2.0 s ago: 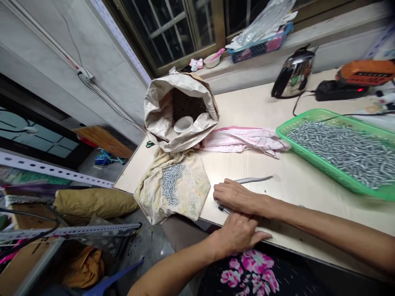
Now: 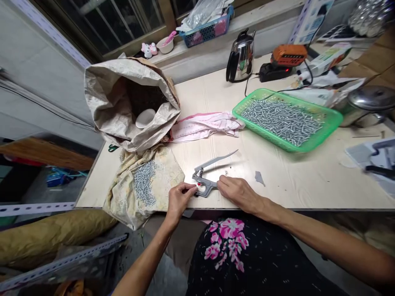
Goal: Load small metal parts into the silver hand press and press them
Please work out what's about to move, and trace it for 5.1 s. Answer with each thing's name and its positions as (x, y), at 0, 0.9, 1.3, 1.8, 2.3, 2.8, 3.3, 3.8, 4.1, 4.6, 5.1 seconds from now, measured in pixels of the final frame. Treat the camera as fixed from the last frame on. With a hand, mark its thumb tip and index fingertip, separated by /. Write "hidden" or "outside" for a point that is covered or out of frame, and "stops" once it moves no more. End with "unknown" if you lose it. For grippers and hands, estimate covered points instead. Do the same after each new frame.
silver hand press: (208, 183) (209, 183) (209, 182) (220, 177) (224, 176) (213, 169) (205, 181) (203, 189) (203, 188) (207, 185) (207, 184)
small metal pin: (197, 188) (199, 190) (198, 190) hidden hidden hidden hidden hidden (204, 158) hidden hidden
left hand: (197, 187)/(196, 188) (199, 189)/(197, 193) (197, 187)/(195, 194) (222, 188)/(224, 166) (226, 182)/(224, 178) (226, 187)/(227, 174) (234, 205)/(232, 187) (180, 196)/(184, 192) (153, 168)/(155, 170) (153, 167)/(156, 169) (195, 190)/(194, 192)
right hand: (223, 185)/(221, 192) (219, 192)/(215, 165) (222, 186)/(217, 168) (229, 190)/(223, 169) (230, 180)/(233, 177) (229, 180)/(228, 165) (221, 161)/(222, 161) (198, 190)/(199, 193) (209, 159)/(207, 159) (219, 185)/(221, 185) (219, 185)/(220, 191)

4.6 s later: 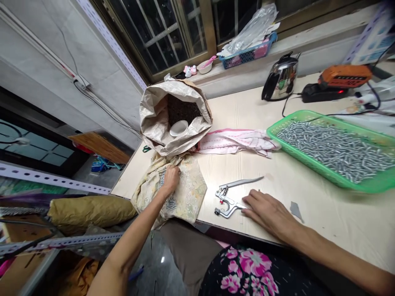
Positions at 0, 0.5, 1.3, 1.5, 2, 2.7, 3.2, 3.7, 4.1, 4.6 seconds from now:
silver hand press: (233, 202) (232, 201) (233, 201) (233, 201) (243, 199) (243, 198) (228, 202) (226, 204) (224, 206) (227, 204)
small metal pin: hidden (218, 206) (219, 207) (219, 208) hidden hidden hidden hidden (269, 143) hidden
left hand: (179, 172)/(181, 175) (218, 205)/(216, 206) (221, 207)/(217, 211) (220, 207)/(216, 210) (242, 210)/(246, 191) (244, 205)/(241, 200) (268, 244)/(266, 218) (216, 220)/(218, 217) (179, 169)/(179, 171) (187, 175)/(189, 176)
right hand: (245, 206)/(248, 206) (245, 206)/(245, 212) (243, 213)/(242, 188) (246, 211)/(242, 180) (247, 205)/(240, 183) (252, 204)/(251, 201) (254, 174)/(254, 176) unknown

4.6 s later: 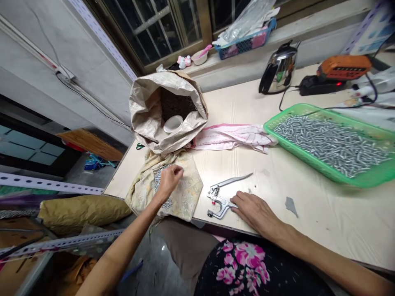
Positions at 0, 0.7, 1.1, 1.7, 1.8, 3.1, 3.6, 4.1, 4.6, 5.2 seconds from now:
silver hand press: (223, 202) (225, 202) (225, 203) (239, 204) (240, 202) (219, 207) (223, 205) stops
small metal pin: (183, 170) (213, 208) (212, 211) hidden hidden hidden (218, 171) hidden hidden hidden
left hand: (182, 173)/(184, 174) (212, 207)/(211, 211) (215, 210)/(210, 214) (243, 219)/(243, 192) (244, 217)/(248, 190) (263, 244)/(257, 219) (225, 212)/(227, 207) (173, 169)/(175, 172) (211, 203)/(211, 204) (212, 207)/(209, 211)
right hand: (233, 206)/(233, 207) (236, 207)/(236, 211) (238, 213)/(234, 182) (241, 213)/(236, 184) (248, 216)/(243, 189) (222, 201)/(220, 200) (222, 172)/(219, 173) (257, 189)/(253, 179) (234, 208)/(237, 213) (235, 208)/(237, 212)

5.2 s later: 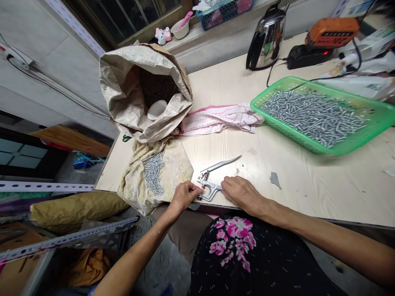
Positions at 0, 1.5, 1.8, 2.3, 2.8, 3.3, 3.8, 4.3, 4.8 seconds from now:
silver hand press: (212, 185) (214, 186) (226, 183) (228, 179) (205, 188) (208, 188) (207, 191) (208, 188) (209, 184)
small metal pin: (201, 192) (203, 191) hidden hidden hidden hidden (192, 160) hidden hidden
left hand: (202, 189)/(199, 193) (206, 190)/(203, 186) (230, 193)/(235, 173) (234, 183)/(230, 182) (198, 198)/(199, 191) (200, 205)/(202, 195) (195, 207)/(199, 199) (235, 219)/(231, 197) (170, 161)/(172, 159)
right hand: (223, 187)/(225, 192) (231, 191)/(231, 179) (233, 194)/(231, 176) (234, 181)/(236, 184) (210, 188)/(208, 187) (198, 193)/(200, 194) (195, 163)/(194, 163) (236, 171)/(231, 164) (227, 175)/(226, 172)

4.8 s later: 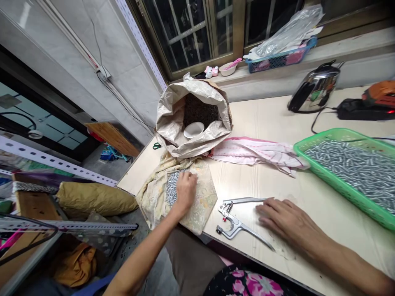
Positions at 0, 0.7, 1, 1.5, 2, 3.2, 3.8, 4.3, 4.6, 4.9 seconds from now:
silver hand press: (235, 220) (236, 220) (239, 222) (239, 221) (237, 221) (256, 214) (236, 215) (235, 218) stops
small metal pin: hidden (209, 189) (223, 222) (223, 226) (222, 228) hidden hidden hidden (216, 203) hidden
left hand: (196, 180)/(197, 179) (208, 188)/(208, 189) (223, 221)/(221, 222) (224, 223)/(221, 227) (224, 226)/(220, 230) (260, 218)/(254, 216) (279, 253)/(279, 239) (227, 237)/(230, 232) (181, 181)/(182, 183) (185, 181)/(185, 185)
right hand: (261, 217)/(258, 212) (256, 233)/(256, 237) (265, 232)/(260, 241) (262, 231)/(258, 239) (257, 240)/(250, 198) (262, 215)/(266, 219) (265, 193)/(268, 196) unknown

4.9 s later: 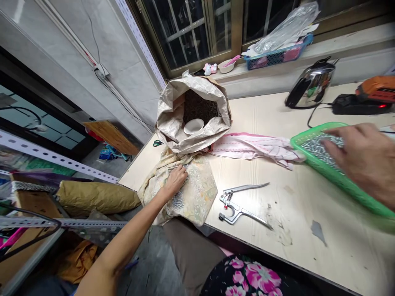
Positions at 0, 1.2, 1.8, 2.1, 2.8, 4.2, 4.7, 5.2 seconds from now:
silver hand press: (237, 208) (241, 211) (240, 210) (239, 210) (257, 209) (230, 217) (229, 215) (235, 215)
small metal pin: hidden (224, 212) (223, 214) (223, 214) hidden hidden (217, 189) hidden
left hand: (186, 176)/(186, 180) (226, 213)/(222, 215) (228, 216)/(221, 217) (229, 216)/(220, 217) (256, 222)/(261, 199) (278, 261)/(272, 230) (269, 260)/(266, 240) (185, 177)/(186, 181)
right hand: (321, 143)/(319, 136) (253, 216)/(250, 222) (254, 224)/(250, 189) (258, 227)/(250, 190) (259, 223)/(255, 195) (233, 209)/(231, 210) (221, 190)/(218, 191) (320, 181)/(315, 171)

